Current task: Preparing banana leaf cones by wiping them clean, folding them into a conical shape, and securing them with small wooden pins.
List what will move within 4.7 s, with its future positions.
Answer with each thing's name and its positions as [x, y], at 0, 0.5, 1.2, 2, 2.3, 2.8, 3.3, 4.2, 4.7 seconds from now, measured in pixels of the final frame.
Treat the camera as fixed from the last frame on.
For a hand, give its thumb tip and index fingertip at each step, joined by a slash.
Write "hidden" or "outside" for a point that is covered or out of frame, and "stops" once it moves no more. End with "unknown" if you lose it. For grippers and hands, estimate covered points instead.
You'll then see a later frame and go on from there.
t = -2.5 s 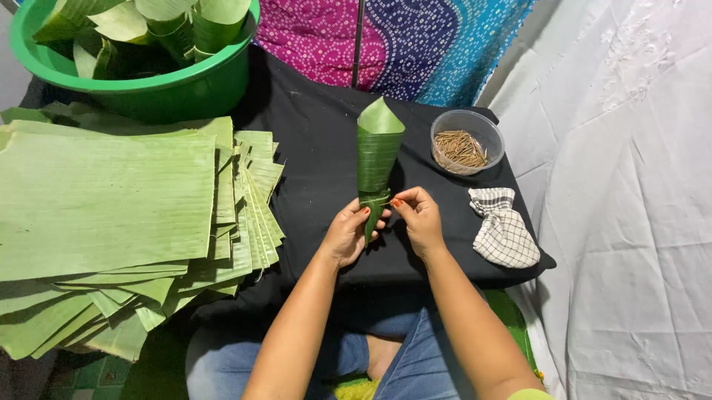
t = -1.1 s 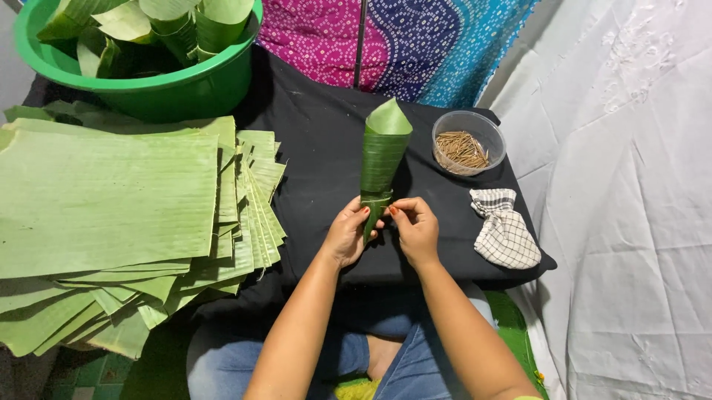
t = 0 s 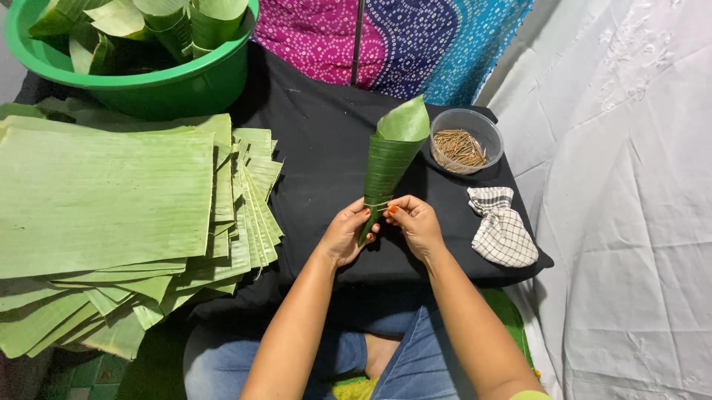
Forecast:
rolled banana leaf cone: [388, 163] [380, 154] [361, 151] outside outside [186, 16] [180, 27] stops
banana leaf sheet: [100, 200] [100, 200] [100, 200] [100, 200] [100, 200] [100, 200] [100, 200] [88, 201] [257, 202]
left hand: [370, 211]/[376, 193] [368, 210]/[372, 191] [374, 211]/[368, 195] [215, 89]/[210, 65] [158, 53]/[167, 29] [172, 87]/[193, 85] [160, 99]/[166, 84] [35, 270]/[30, 278] [188, 265]/[184, 263]
right hand: [388, 208]/[389, 206] [382, 202]/[386, 202] [373, 203]/[378, 191] [202, 77]/[208, 36] [151, 11]/outside [217, 77]/[230, 70] [221, 88]/[227, 54] [245, 217]/[253, 224] [380, 217]/[373, 216]

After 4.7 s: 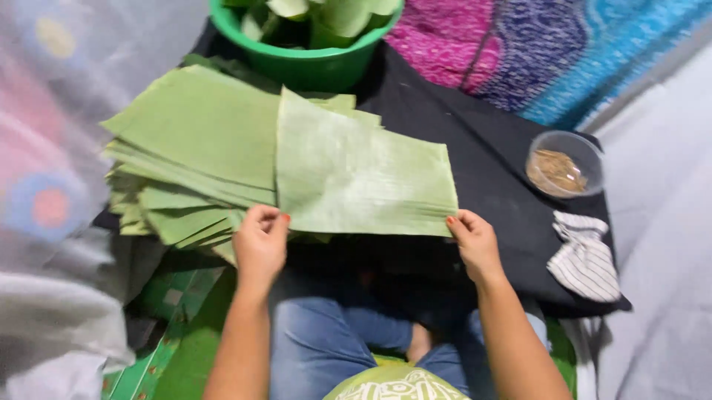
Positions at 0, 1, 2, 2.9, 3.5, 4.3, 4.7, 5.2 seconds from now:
banana leaf sheet: [365, 176] [458, 219] [448, 217] [449, 215] [444, 213] [453, 215] [463, 219] [449, 215]
white checkered cloth: [583, 259] [558, 224] [483, 221] [495, 223] [500, 202] [469, 189] [402, 172] [500, 195]
left hand: [284, 219]/[280, 217] [377, 242]/[368, 229] [379, 243]/[371, 224] [378, 247]/[373, 221] [377, 246]/[371, 221] [380, 247]/[375, 221] [382, 249]/[376, 224] [377, 246]/[371, 222]
right hand: [450, 220]/[443, 217] [568, 238]/[562, 228] [486, 230]/[485, 225] [495, 228]/[496, 222] [497, 209]/[501, 204] [468, 191]/[472, 185] [408, 175]/[410, 173] [501, 197]/[504, 190]

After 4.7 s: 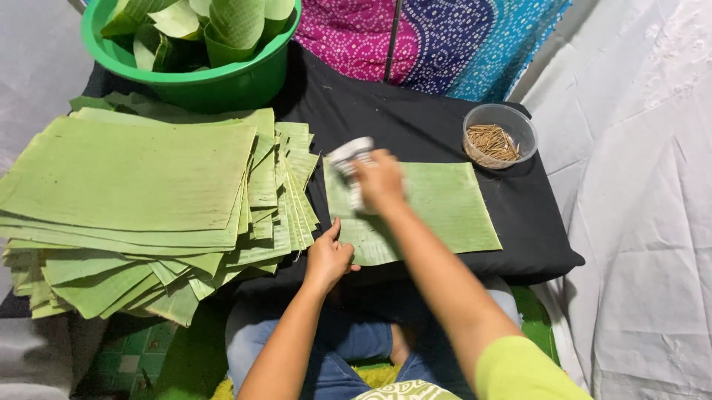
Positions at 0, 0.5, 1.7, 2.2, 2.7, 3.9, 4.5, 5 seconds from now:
banana leaf sheet: [414, 209] [394, 208] [410, 216] [438, 206] [400, 216] [400, 201] [425, 225] [418, 227]
white checkered cloth: [354, 167] [455, 171] [509, 226] [543, 245] [490, 215] [406, 221] [375, 233] [468, 203]
left hand: [346, 251]/[336, 226] [340, 249]/[330, 225] [357, 237]/[359, 240] [351, 148]/[351, 155] [345, 189]/[338, 190] [336, 243]/[340, 225] [341, 250]/[351, 231] [345, 242]/[331, 221]
right hand: [359, 170]/[361, 167] [453, 174]/[455, 166] [513, 228]/[512, 214] [561, 233]/[557, 223] [495, 224]/[491, 211] [408, 226]/[406, 222] [373, 241]/[368, 232] [466, 207]/[466, 203]

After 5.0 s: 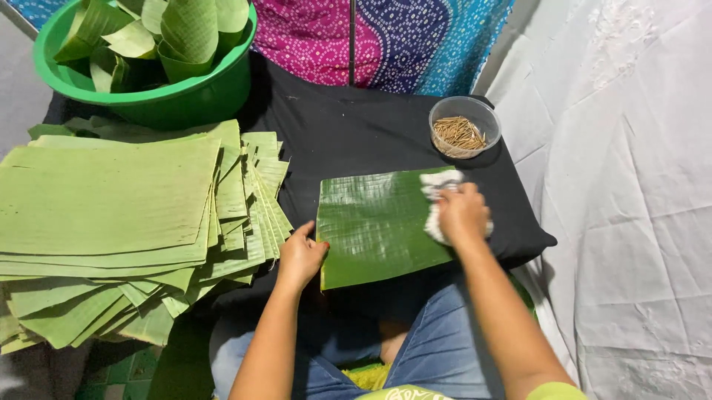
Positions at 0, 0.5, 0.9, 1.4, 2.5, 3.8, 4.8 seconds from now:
white checkered cloth: [442, 198] [375, 185] [411, 184] [451, 218] [498, 201] [505, 217] [505, 217]
left hand: [324, 247]/[310, 228] [320, 251]/[321, 226] [320, 253]/[322, 231] [318, 251]/[319, 228] [320, 270]/[317, 242] [303, 253]/[315, 217] [315, 235]/[320, 225]
right hand: [441, 202]/[441, 198] [380, 195]/[379, 190] [416, 182]/[416, 181] [454, 221]/[450, 214] [481, 218]/[470, 211] [475, 233]/[471, 229] [467, 202]/[469, 197]

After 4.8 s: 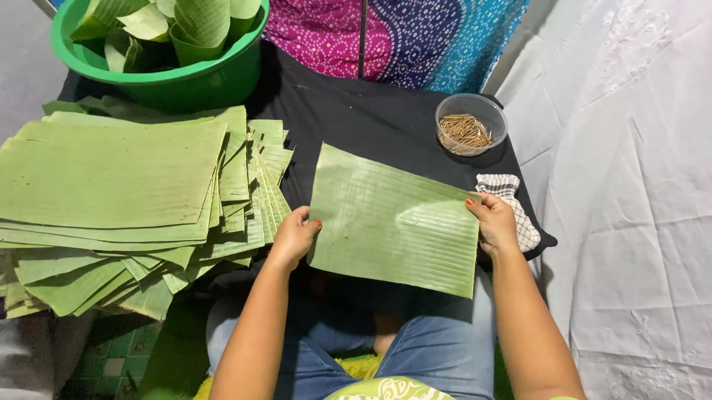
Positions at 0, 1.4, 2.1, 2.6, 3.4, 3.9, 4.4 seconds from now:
banana leaf sheet: [394, 220] [371, 206] [379, 213] [390, 222] [389, 214] [391, 216] [384, 232]
left hand: [317, 225]/[322, 215] [302, 211]/[307, 193] [306, 206]/[319, 187] [311, 223]/[338, 210] [334, 210]/[332, 207] [327, 194]/[323, 204] [311, 223]/[336, 203]
right hand: [470, 200]/[472, 195] [432, 185]/[416, 199] [424, 190]/[407, 210] [397, 201]/[391, 200] [351, 219]/[350, 235] [343, 237]/[345, 237] [400, 166]/[363, 210]

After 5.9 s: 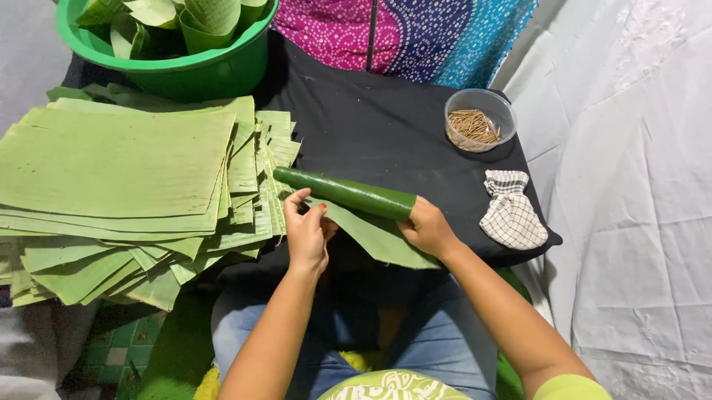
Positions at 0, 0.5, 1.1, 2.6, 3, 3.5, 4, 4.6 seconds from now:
banana leaf sheet: [367, 211] [396, 238] [393, 239] [397, 233] [396, 253] [410, 217] [408, 200] [381, 138]
left hand: [324, 206]/[309, 193] [346, 237]/[347, 211] [363, 276]/[348, 266] [349, 264]/[356, 244] [344, 288]/[354, 278] [343, 268]/[386, 219] [362, 209]/[380, 202] [361, 184]/[371, 172]
right hand: [399, 217]/[393, 212] [417, 162]/[385, 189] [381, 180]/[383, 182] [437, 239]/[434, 241] [444, 247]/[438, 251] [428, 203]/[419, 207] [431, 198]/[426, 197] [435, 166]/[439, 154]

